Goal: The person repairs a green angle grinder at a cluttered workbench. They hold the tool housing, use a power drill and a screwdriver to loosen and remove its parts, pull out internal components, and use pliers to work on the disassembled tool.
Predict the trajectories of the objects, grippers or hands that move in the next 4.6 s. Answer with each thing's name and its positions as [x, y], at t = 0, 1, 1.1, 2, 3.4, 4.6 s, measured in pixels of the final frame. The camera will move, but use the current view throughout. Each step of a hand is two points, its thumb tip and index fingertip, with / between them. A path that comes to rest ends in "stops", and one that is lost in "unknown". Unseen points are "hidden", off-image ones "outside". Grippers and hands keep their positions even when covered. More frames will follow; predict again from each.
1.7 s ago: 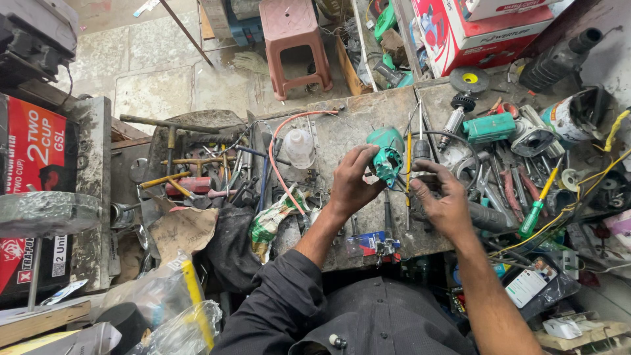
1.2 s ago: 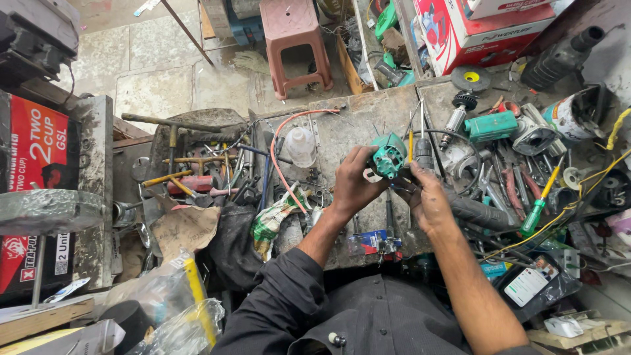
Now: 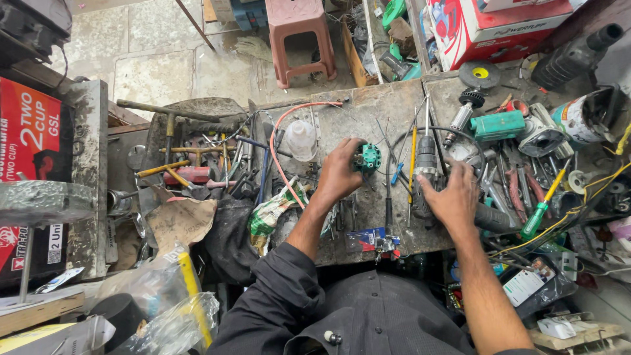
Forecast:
green angle grinder housing: [368, 157] [375, 162] [377, 163] [378, 162] [385, 169] [378, 160]
grey cordless drill: [426, 176] [473, 163] [473, 164] [480, 164] stops
left hand: [359, 170]/[364, 144] [376, 184]/[378, 143] [377, 186]/[382, 145] [367, 181]/[381, 142] [399, 176]/[398, 171] [381, 161]/[380, 153]
right hand: [418, 179]/[446, 160] [457, 172]/[490, 151] [456, 171]/[491, 151] [419, 168]/[419, 159] [406, 180]/[414, 154] [396, 174]/[414, 144]

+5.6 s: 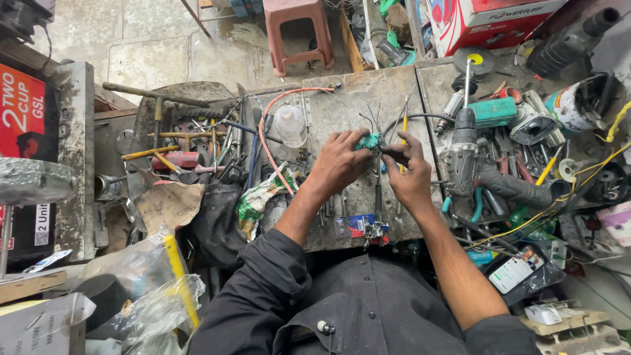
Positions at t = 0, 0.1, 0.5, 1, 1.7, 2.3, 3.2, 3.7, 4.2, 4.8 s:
right hand: [385, 158]/[400, 133] [382, 158]/[395, 132] [383, 158]/[391, 133] [395, 153]/[405, 131] [383, 156]/[385, 150] [389, 156]/[383, 148] [378, 170]/[382, 164] [395, 151]/[391, 146] [393, 146]/[398, 139] [389, 145]/[392, 138]

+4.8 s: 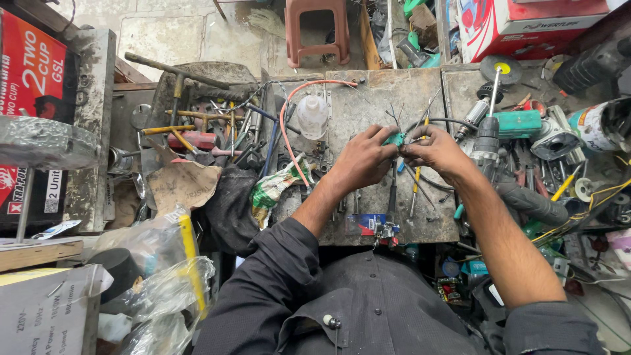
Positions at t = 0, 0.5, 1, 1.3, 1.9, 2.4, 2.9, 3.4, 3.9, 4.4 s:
grey cordless drill: [485, 156] [485, 156] [486, 160] [485, 161] [536, 160] [571, 169] [537, 145] [542, 145] [541, 148] [543, 157]
right hand: [406, 147]/[410, 140] [405, 150]/[409, 145] [500, 203]/[506, 161] [500, 201]/[504, 155] [513, 192]/[534, 163] [520, 198]/[514, 160] [524, 192]/[508, 154] [531, 187]/[510, 147] [530, 187]/[503, 145] [531, 190]/[499, 145]

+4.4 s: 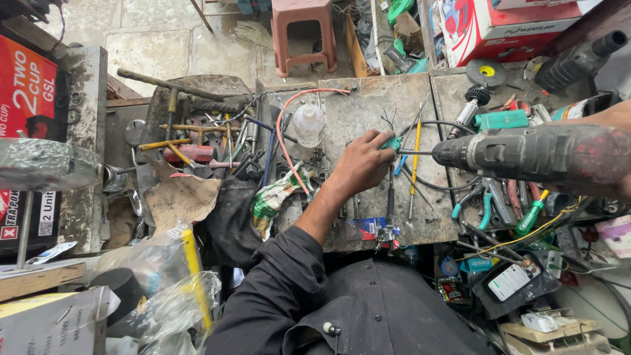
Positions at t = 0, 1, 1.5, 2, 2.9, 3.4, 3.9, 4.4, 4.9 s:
grey cordless drill: [532, 154] [496, 84] [481, 92] [477, 97] [486, 93] [498, 74] [509, 87] [517, 114] [615, 187]
right hand: [524, 185]/[491, 145] [524, 124]/[462, 107] [503, 131]/[451, 103] [511, 135]/[471, 103] [505, 137]/[456, 104] [502, 130]/[481, 110] [508, 135]/[486, 114] [511, 151]/[500, 133] [556, 217]/[513, 153]

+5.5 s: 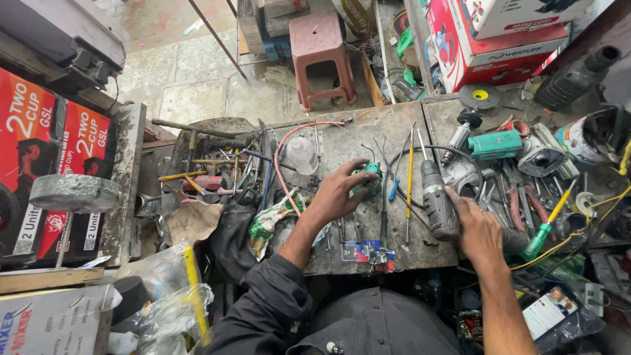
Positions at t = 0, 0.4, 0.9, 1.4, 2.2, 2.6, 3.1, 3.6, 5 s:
green angle grinder housing: [369, 177] [377, 178] [391, 176] [399, 175] [397, 204] [424, 192] [441, 189] [439, 184] [354, 161]
small black switch assembly with wires: [380, 256] [380, 256] [380, 256] [380, 256] [380, 256] [380, 256] [380, 256] [380, 256] [400, 227]
left hand: [362, 194]/[373, 178] [379, 195]/[380, 153] [393, 189]/[394, 157] [365, 159]/[383, 156] [372, 167]/[393, 172] [355, 169]/[384, 165] [393, 180]/[397, 181] [378, 172]/[367, 154] [351, 158]/[369, 158]
right hand: [459, 225]/[448, 187] [458, 229]/[448, 190] [473, 228]/[465, 190] [440, 227]/[461, 179] [376, 232]/[407, 187] [413, 209]/[453, 171] [459, 199]/[471, 168] [437, 188]/[465, 159] [399, 241]/[397, 221]

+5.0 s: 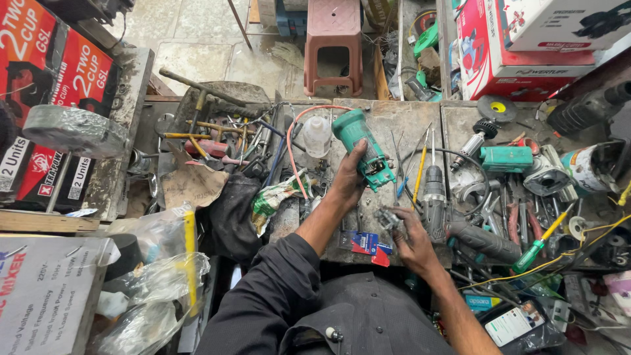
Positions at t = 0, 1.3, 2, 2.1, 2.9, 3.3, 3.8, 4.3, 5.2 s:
green angle grinder housing: [362, 147] [359, 146] [366, 147] [367, 149] [363, 156] [363, 153] [369, 156] [368, 160] [361, 159]
small black switch assembly with wires: [388, 219] [401, 196] [405, 201] [406, 202] [416, 204] [408, 209] [406, 204] [402, 204] [393, 199]
left hand: [362, 143]/[376, 147] [357, 141]/[373, 144] [356, 141]/[380, 143] [352, 140]/[381, 142] [371, 148]/[372, 147] [355, 144]/[369, 147] [368, 144]/[355, 145] [369, 145]/[365, 138] [362, 140]/[363, 139]
right hand: [391, 229]/[392, 211] [417, 186]/[409, 210] [422, 189]/[404, 208] [423, 189]/[405, 207] [435, 196]/[414, 208] [423, 201]/[409, 214] [420, 196]/[412, 216] [413, 194]/[402, 212] [382, 206]/[391, 194]

